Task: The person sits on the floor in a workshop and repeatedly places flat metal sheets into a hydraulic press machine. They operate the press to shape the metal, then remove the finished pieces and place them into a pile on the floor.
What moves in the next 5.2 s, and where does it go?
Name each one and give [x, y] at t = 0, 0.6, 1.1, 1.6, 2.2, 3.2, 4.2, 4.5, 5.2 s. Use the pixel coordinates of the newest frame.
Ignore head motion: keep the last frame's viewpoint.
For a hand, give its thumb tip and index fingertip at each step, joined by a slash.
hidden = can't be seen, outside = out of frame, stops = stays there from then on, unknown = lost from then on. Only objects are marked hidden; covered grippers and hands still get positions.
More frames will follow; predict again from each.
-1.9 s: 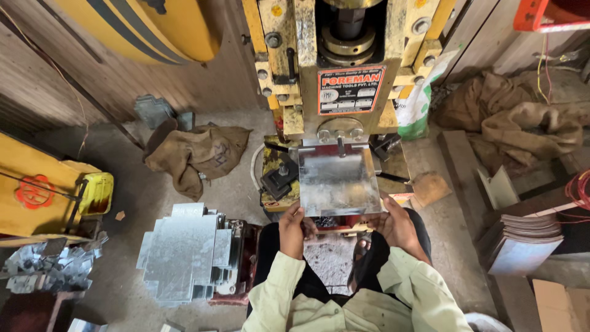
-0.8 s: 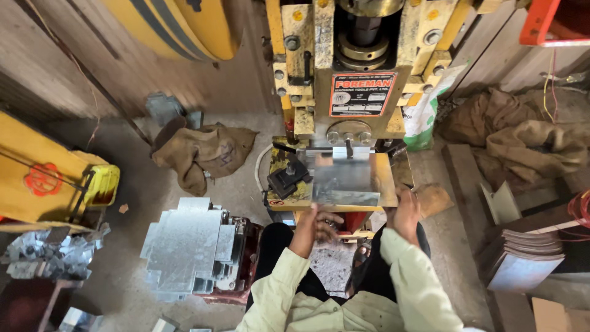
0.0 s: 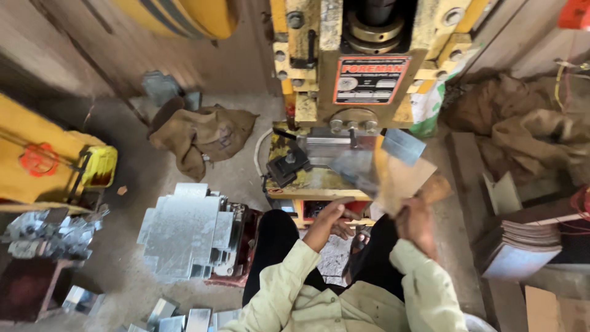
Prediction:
notched galvanized metal sheet: [385, 172] [345, 169] [346, 164] [355, 150] [359, 219] [347, 158] [350, 156] [350, 158] [347, 180]
left hand: [340, 204]/[353, 200] [317, 187]/[316, 178] [327, 215]/[335, 215] [358, 162]/[354, 175] [326, 189]/[340, 196] [321, 189]/[309, 167] [319, 177]/[310, 160] [327, 178]/[308, 154] [328, 234]/[318, 212]
right hand: [407, 198]/[400, 191] [352, 200]/[345, 204] [350, 193]/[344, 199] [378, 198]/[363, 202] [410, 202]/[402, 191] [366, 185]/[383, 156] [373, 178]/[387, 157] [366, 175]/[387, 152] [388, 186]/[397, 176]

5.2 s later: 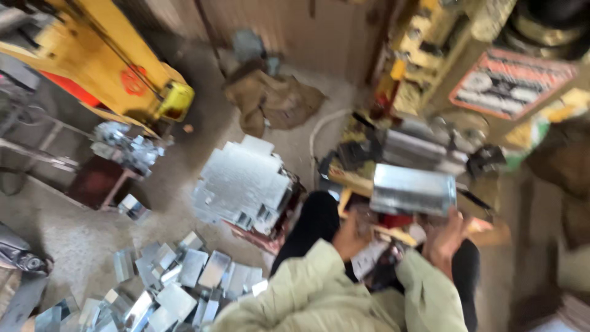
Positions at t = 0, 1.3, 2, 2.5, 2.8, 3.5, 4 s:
notched galvanized metal sheet: [242, 182] [248, 171] [289, 183] [298, 188] [335, 205] [431, 201] [439, 187]
left hand: [372, 235]/[368, 210] [222, 164]/[200, 153] [271, 185]/[261, 184] [271, 199]/[262, 190] [296, 208]/[293, 196] [377, 190]/[380, 185] [381, 188]/[386, 181]
right hand: [459, 212]/[471, 206] [369, 247]/[360, 243] [360, 210]/[351, 209] [382, 219]/[374, 217] [383, 226]/[377, 226] [445, 240]/[444, 225] [456, 225]/[467, 210]

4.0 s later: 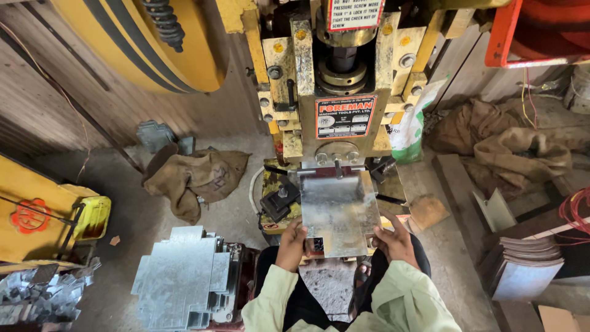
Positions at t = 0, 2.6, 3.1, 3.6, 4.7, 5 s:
notched galvanized metal sheet: [338, 208] [305, 196] [340, 209] [337, 211] [336, 211] [338, 200]
left hand: [305, 228]/[309, 219] [310, 217]/[308, 208] [311, 243]/[303, 226] [303, 239]/[302, 222] [300, 236]/[302, 221] [287, 227]/[305, 219]

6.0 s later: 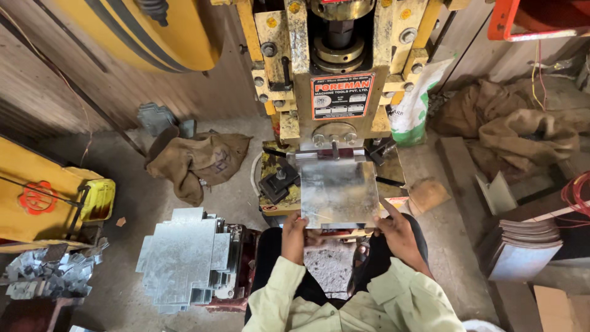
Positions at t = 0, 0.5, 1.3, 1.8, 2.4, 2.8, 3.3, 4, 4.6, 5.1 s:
notched galvanized metal sheet: [338, 192] [334, 187] [332, 174] [367, 176] [334, 177] [332, 180] [336, 176] [348, 216] [332, 168] [332, 164]
left hand: [305, 219]/[306, 213] [294, 207]/[305, 209] [286, 194]/[311, 207] [310, 205]/[325, 201] [308, 206]/[306, 197] [302, 210]/[309, 205] [328, 220]/[334, 213] [311, 210]/[326, 215] [310, 193]/[306, 183] [309, 189]/[293, 174]
right hand: [375, 219]/[379, 200] [382, 199]/[368, 199] [370, 171]/[360, 174] [392, 192]/[388, 190] [346, 208]/[340, 210] [345, 207]/[341, 210] [347, 211]/[348, 203] [398, 197]/[374, 189] [354, 190]/[367, 165] [356, 186]/[368, 165]

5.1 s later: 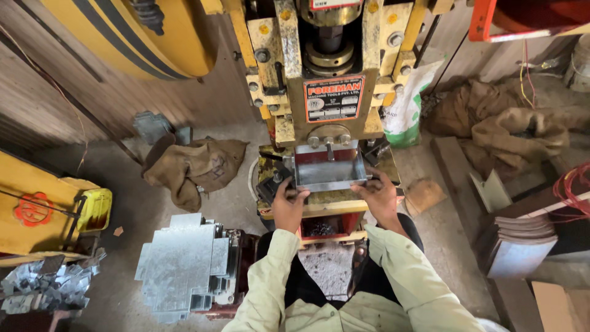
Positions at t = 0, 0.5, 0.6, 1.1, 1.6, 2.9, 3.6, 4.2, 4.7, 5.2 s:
notched galvanized metal sheet: [330, 168] [327, 170] [331, 170] [341, 201] outside hidden hidden hidden hidden hidden
notched galvanized metal sheet: [182, 262] [182, 262] [182, 262] [182, 262] [182, 262] [178, 258] [180, 264] [210, 232] [299, 212] [331, 208]
left hand: [308, 193]/[292, 178] [310, 191]/[287, 171] [312, 191]/[297, 173] [313, 246]/[310, 236] [325, 250]/[323, 243] [159, 300]/[171, 304] [151, 303]/[153, 309] [175, 262]/[161, 265] [275, 248]/[264, 244] [291, 226]/[293, 221]
right hand: [354, 189]/[366, 169] [345, 187]/[365, 161] [347, 186]/[360, 162] [369, 201]/[377, 196] [234, 312]/[229, 298] [282, 252]/[276, 255] [286, 250]/[280, 253] [285, 264]/[276, 259] [321, 249]/[317, 235] [367, 222]/[359, 214]

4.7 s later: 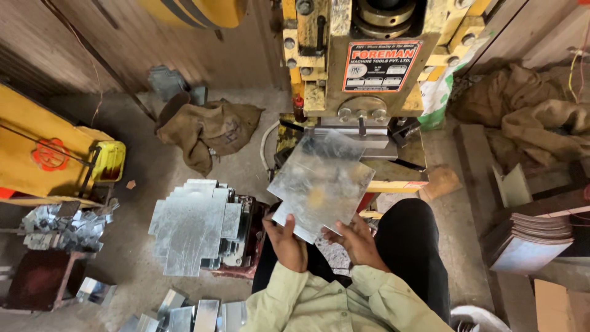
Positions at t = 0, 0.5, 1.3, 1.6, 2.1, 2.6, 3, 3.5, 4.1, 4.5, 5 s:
notched galvanized metal sheet: [321, 184] [353, 184] [361, 169] [360, 169] [360, 169] [358, 160] [364, 173] [359, 168] [358, 163] [356, 164] [353, 158]
left hand: [290, 217]/[279, 212] [308, 197]/[310, 192] [319, 185]/[321, 176] [317, 185]/[320, 175] [307, 176]/[319, 173] [303, 173]/[323, 171] [334, 193]/[328, 178] [319, 193]/[323, 196] [313, 186]/[319, 184] [306, 180]/[319, 180] [310, 174]/[333, 186]
right hand: [338, 224]/[335, 209] [388, 202]/[379, 193] [398, 190]/[397, 173] [402, 186]/[397, 174] [414, 180]/[396, 177] [402, 160]/[394, 163] [380, 245]/[366, 238] [397, 202]/[395, 187] [409, 186]/[393, 184] [412, 184]/[392, 185] [396, 160]/[391, 158]

